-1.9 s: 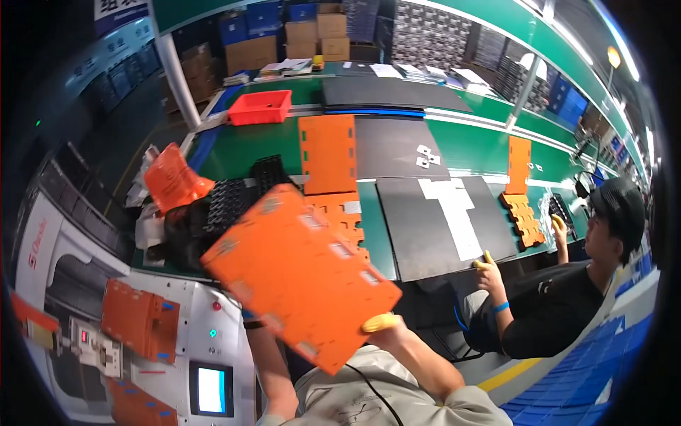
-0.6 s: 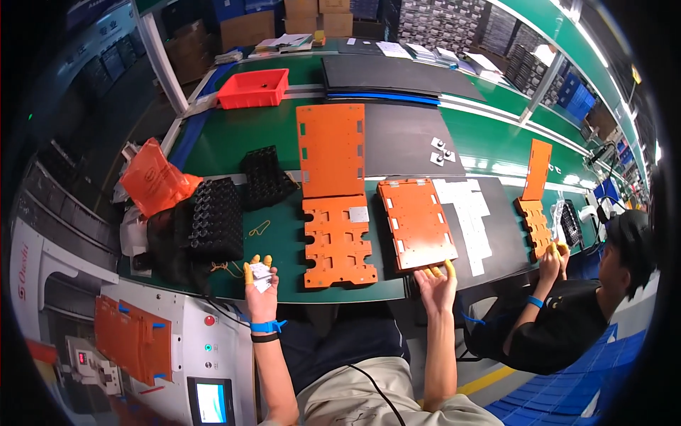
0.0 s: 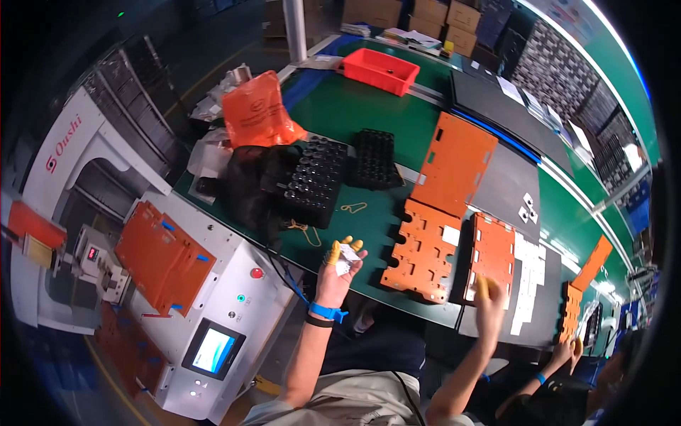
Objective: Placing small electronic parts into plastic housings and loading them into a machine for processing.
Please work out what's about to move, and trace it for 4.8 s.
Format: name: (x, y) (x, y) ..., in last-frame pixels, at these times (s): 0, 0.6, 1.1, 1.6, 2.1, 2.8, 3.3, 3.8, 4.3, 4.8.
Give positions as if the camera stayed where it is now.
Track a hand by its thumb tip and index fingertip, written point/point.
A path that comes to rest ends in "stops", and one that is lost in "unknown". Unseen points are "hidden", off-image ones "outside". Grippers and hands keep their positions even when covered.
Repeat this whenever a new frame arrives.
stack of small metal plates: (345, 259) (340, 270) (347, 276) (339, 284) (336, 293) (356, 295) (377, 283) (364, 277) (346, 278) (327, 283)
small square metal plate: hidden hidden hidden (358, 277) (360, 280) (372, 282) (456, 254) (444, 258) stops
small round black part: hidden hidden (314, 182) (366, 275) (364, 280) (377, 278) hidden hidden hidden hidden
left hand: (333, 244)/(349, 239) (331, 264)/(341, 256) (341, 266)/(343, 258) (351, 286)/(351, 259) (364, 294)/(349, 263) (371, 291)/(371, 266) (393, 283)/(386, 258) (383, 278)/(375, 258) (345, 268)/(357, 258) (312, 271)/(335, 265)
right hand: (479, 276)/(472, 283) (301, 190)/(314, 184) (304, 199)/(314, 195) (373, 283)/(372, 267) (373, 288)/(373, 274) (375, 285)/(380, 273) (459, 254)/(460, 257) (444, 258)/(446, 265) (439, 244)/(452, 243) (307, 186)/(318, 180)

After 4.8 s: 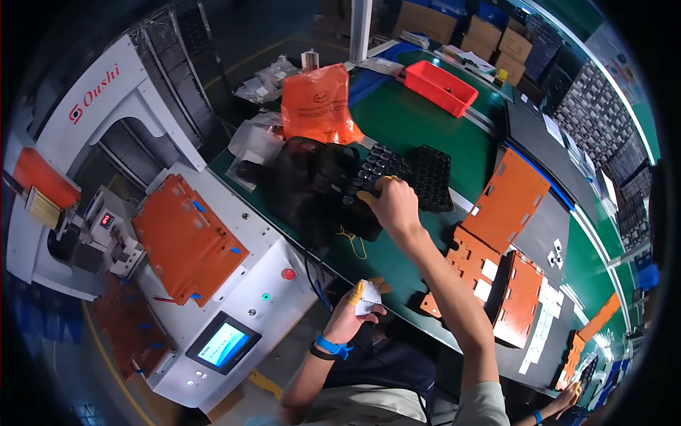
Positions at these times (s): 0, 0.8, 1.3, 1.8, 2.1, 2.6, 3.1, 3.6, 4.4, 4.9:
stack of small metal plates: (368, 298) (352, 288) (357, 314) (370, 325) (372, 326) (379, 320) (404, 328) (399, 301) (388, 297) (372, 298)
small square metal plate: hidden hidden (379, 305) (390, 314) (392, 315) (399, 315) (420, 324) (471, 313) (474, 314) hidden
small round black part: hidden (388, 242) (389, 296) (397, 307) (396, 307) (402, 306) hidden hidden hidden hidden
left hand: (356, 284)/(378, 281) (340, 291)/(356, 264) (393, 320)/(373, 284) (389, 317)/(388, 295) (392, 317)/(389, 295) (410, 322)/(389, 293) (402, 304)/(423, 317) (419, 299)/(418, 287) (394, 288)/(408, 279) (363, 281)/(387, 280)
right hand: (367, 194)/(379, 190) (377, 244)/(380, 237) (397, 303)/(393, 293) (402, 304)/(399, 302) (403, 306)/(402, 305) (408, 304)/(408, 295) (425, 322)/(434, 308) (478, 315)/(480, 316) (476, 315)/(489, 318) (380, 193)/(390, 189)

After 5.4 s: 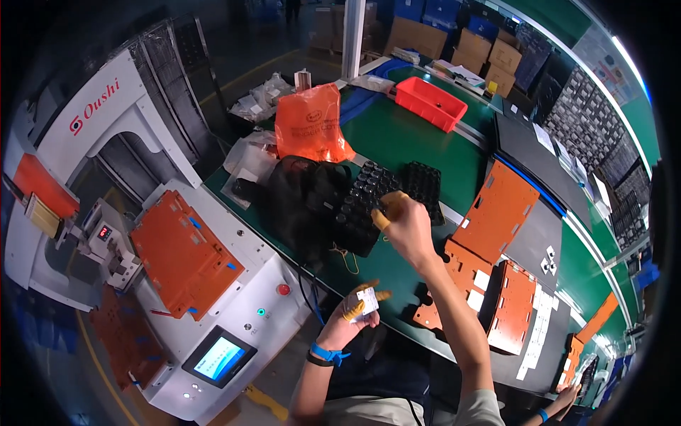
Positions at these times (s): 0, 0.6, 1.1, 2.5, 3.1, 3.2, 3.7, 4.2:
stack of small metal plates: (366, 301) (378, 318) (388, 316) hidden (400, 277) (393, 281) (378, 286) (380, 290)
small square metal plate: hidden (391, 312) (405, 310) (443, 261) (448, 261) stops
small round black part: (382, 210) (400, 310) (410, 314) hidden hidden hidden hidden hidden
left hand: (358, 298)/(376, 283) (383, 322)/(393, 293) (406, 312)/(403, 296) (442, 259)/(425, 255) (406, 263)/(414, 262) (392, 269)/(400, 264) (372, 269)/(387, 264) (371, 274)/(392, 273)
right hand: (377, 212)/(386, 207) (402, 322)/(406, 301) (411, 328)/(423, 311) (448, 344)/(460, 326) (420, 319)/(426, 301) (409, 287)/(415, 270) (366, 192)/(377, 192) (386, 225)/(396, 218)

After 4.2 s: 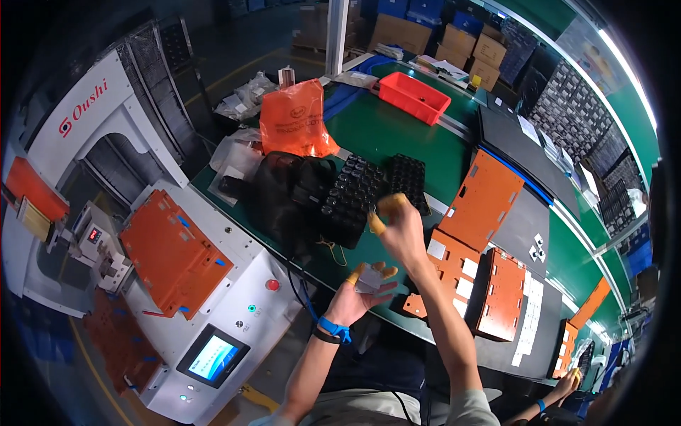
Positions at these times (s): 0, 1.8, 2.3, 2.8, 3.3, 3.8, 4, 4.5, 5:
stack of small metal plates: (369, 280) (400, 301) (399, 302) (402, 303) (398, 303) (401, 303) (400, 304) (389, 283) hidden
small square metal plate: hidden (414, 298) (414, 300) (418, 302) (414, 302) (420, 300) (430, 297) (418, 281) (426, 269)
small round black part: (381, 214) (421, 299) (422, 302) (424, 303) (421, 302) hidden hidden hidden hidden
left hand: (360, 264)/(381, 262) (406, 291)/(413, 301) (413, 297)/(418, 294) (419, 298)/(424, 290) (412, 296)/(416, 296) (420, 298)/(419, 288) (418, 299)/(420, 295) (413, 278)/(405, 278) (423, 262)/(406, 262)
right hand: (372, 214)/(383, 207) (430, 309)/(432, 298) (429, 312)/(430, 300) (428, 312)/(431, 300) (428, 311)/(430, 302) (416, 311)/(426, 294) (422, 303)/(428, 292) (424, 314)/(429, 298) (420, 332)/(427, 317)

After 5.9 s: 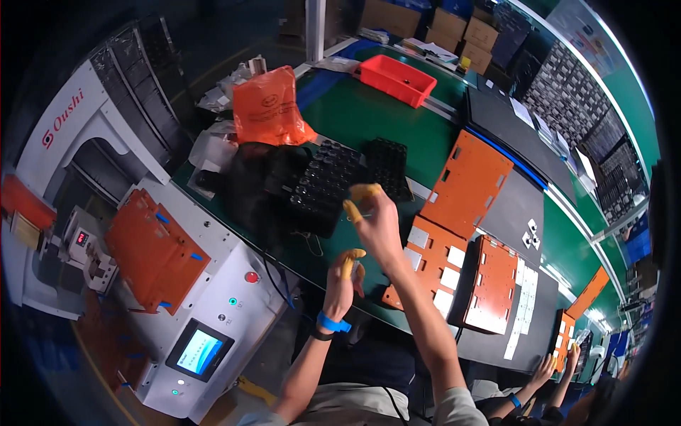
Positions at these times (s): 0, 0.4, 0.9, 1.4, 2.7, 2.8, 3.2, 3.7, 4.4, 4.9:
orange hinged fixture: (445, 226) (445, 226) (445, 226) (445, 226) (445, 226) (445, 226) (445, 226) (445, 226) (442, 236) (425, 271)
small square metal plate: (354, 273) (333, 268) (325, 273) (348, 290) (382, 288) (382, 293) (394, 294) (400, 282) (403, 278) hidden
small round black part: hidden hidden (342, 233) (359, 282) (386, 284) hidden hidden hidden hidden hidden
left hand: (347, 258)/(359, 255) (321, 261)/(340, 250) (314, 272)/(330, 251) (336, 291)/(350, 270) (375, 292)/(373, 276) (372, 291)/(375, 284) (387, 292)/(385, 289) (394, 279)/(382, 279) (394, 306)/(384, 282) (395, 302)/(382, 284)
right hand: (348, 204)/(353, 191) (327, 163)/(341, 162) (338, 240)/(339, 224) (366, 289)/(364, 272) (382, 294)/(386, 277) (382, 297)/(384, 285) (401, 298)/(398, 289) (434, 306)/(426, 295) (490, 202)/(488, 198) (430, 314)/(445, 287)

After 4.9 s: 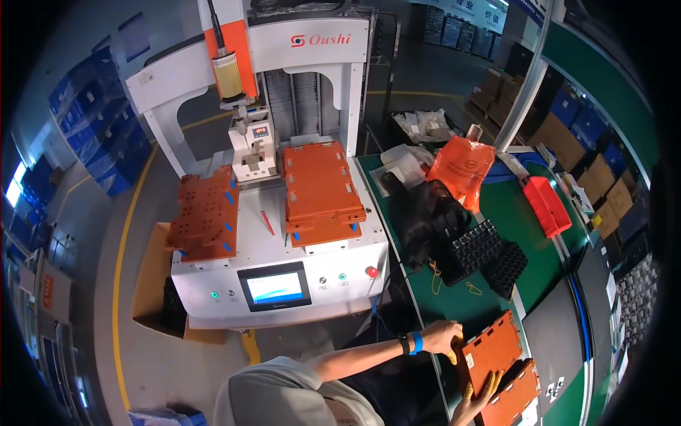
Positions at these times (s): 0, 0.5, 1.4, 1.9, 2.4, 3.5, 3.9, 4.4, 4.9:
orange hinged fixture: (493, 350) (498, 347) (422, 261) (202, 222) (208, 204) (202, 201) (205, 208) stops
left hand: (454, 362)/(455, 344) (470, 353)/(471, 338) (323, 334)/(335, 304) (182, 270)/(181, 255) (192, 233)/(167, 237) (207, 229)/(166, 230) (212, 237)/(173, 238) (245, 294)/(223, 292) (240, 294)/(219, 292)
right hand: (474, 382)/(495, 371) (491, 384)/(495, 369) (408, 371)/(427, 322) (227, 257)/(218, 251) (214, 226)/(212, 221) (225, 228)/(219, 220) (278, 219)/(267, 213) (337, 223)/(322, 211) (343, 210)/(330, 221)

